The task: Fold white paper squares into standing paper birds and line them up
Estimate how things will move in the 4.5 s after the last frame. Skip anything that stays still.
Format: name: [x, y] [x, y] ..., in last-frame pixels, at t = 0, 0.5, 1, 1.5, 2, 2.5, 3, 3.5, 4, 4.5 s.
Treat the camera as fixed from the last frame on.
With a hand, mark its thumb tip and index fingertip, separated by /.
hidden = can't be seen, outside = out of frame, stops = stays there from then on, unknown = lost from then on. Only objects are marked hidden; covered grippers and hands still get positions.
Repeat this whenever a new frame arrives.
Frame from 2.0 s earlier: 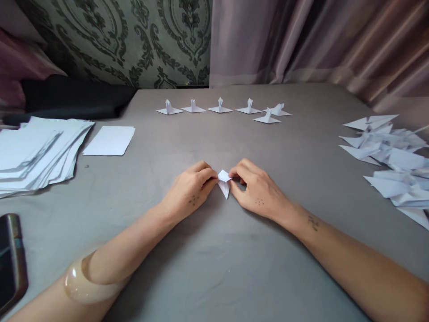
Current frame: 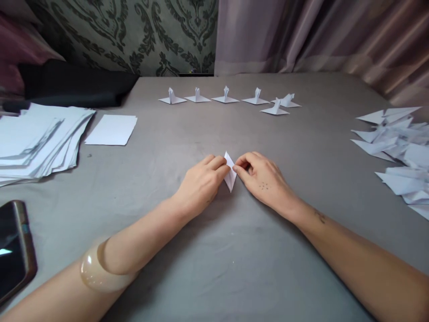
partly folded white paper bird: [230, 172] [229, 171] [228, 173] [229, 172] [231, 171] [222, 158] [231, 174] [231, 179] stops
left hand: [222, 173]/[229, 174] [218, 180]/[224, 177] [208, 173]/[220, 173] [217, 182]/[229, 173] [239, 184]/[228, 173] [217, 158]/[219, 160] [232, 170]/[227, 165] [223, 176]/[228, 177] [221, 187]/[229, 179] [222, 178]/[225, 180]
right hand: [238, 167]/[238, 169] [248, 177]/[232, 172] [248, 179]/[235, 178] [242, 174]/[226, 164] [252, 160]/[240, 149] [244, 155]/[245, 153] [237, 169]/[233, 170] [237, 172]/[234, 171] [246, 187]/[235, 180] [240, 179]/[236, 182]

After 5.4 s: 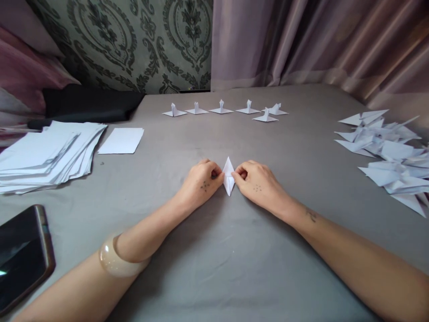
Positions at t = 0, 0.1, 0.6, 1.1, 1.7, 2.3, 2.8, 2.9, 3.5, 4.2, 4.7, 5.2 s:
partly folded white paper bird: [229, 176] [229, 176] [228, 177] [229, 176] [229, 177] [230, 179] [238, 165] [240, 167] [245, 174] [248, 181] [240, 180] [241, 181]
left hand: [221, 175]/[220, 180] [222, 175]/[220, 180] [221, 173]/[227, 177] [218, 184]/[225, 184] [222, 179]/[223, 182] [228, 178]/[223, 177] [231, 177]/[229, 173] [234, 180]/[232, 177] [240, 181]/[236, 168] [244, 191]/[241, 174] [239, 183]/[237, 174] [241, 183]/[238, 181]
right hand: [235, 173]/[237, 179] [234, 173]/[237, 179] [235, 173]/[238, 176] [244, 185]/[231, 180] [249, 184]/[235, 182] [249, 182]/[236, 180] [256, 179]/[251, 172] [253, 180]/[247, 173] [253, 174]/[246, 174] [255, 180]/[242, 179] [246, 180]/[240, 181] [246, 183]/[241, 186]

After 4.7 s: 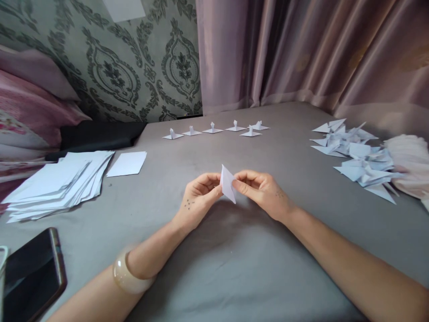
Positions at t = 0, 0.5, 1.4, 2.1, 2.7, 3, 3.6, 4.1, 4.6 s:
left hand: [227, 187]/[226, 180] [229, 187]/[227, 186] [233, 191]/[228, 192] [228, 185]/[223, 184] [227, 183]/[219, 180] [232, 187]/[224, 175] [229, 183]/[227, 185] [225, 180]/[223, 182] [227, 182]/[222, 185]
right hand: [233, 184]/[229, 186] [233, 186]/[230, 190] [234, 191]/[230, 193] [231, 186]/[228, 183] [229, 186]/[235, 187] [234, 180]/[234, 180] [229, 183]/[232, 186] [223, 196]/[230, 205] [226, 190]/[235, 186]

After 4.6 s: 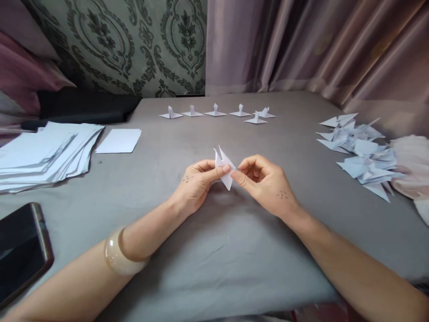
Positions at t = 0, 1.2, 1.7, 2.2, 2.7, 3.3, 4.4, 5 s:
partly folded white paper bird: [225, 169] [236, 180] [235, 179] [237, 180] [238, 181] [237, 186] [212, 163] [213, 163]
left hand: [231, 168]/[225, 171] [241, 179]/[235, 169] [239, 176]/[233, 175] [237, 175]/[234, 177] [242, 176]/[238, 176] [245, 183]/[240, 182] [217, 157]/[216, 164] [216, 159]/[216, 163]
right hand: [230, 176]/[239, 173] [242, 163]/[242, 171] [237, 167]/[234, 168] [235, 168]/[236, 171] [238, 166]/[240, 176] [239, 165]/[244, 175] [238, 186]/[226, 193] unknown

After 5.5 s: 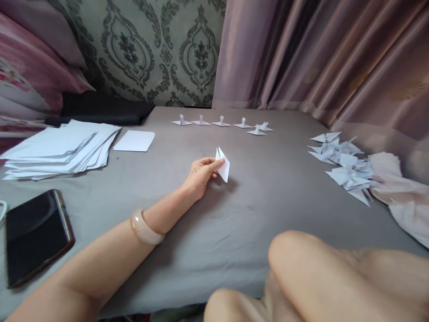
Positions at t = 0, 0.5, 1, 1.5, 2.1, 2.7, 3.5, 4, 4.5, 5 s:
partly folded white paper bird: [223, 165] [222, 162] [221, 158] [228, 158] [231, 173] [231, 175] stops

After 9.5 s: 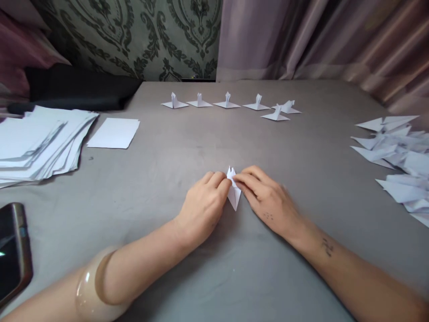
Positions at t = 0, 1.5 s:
left hand: [222, 190]/[231, 193] [221, 201]/[233, 190]
right hand: [240, 185]/[234, 182] [252, 192]/[232, 183]

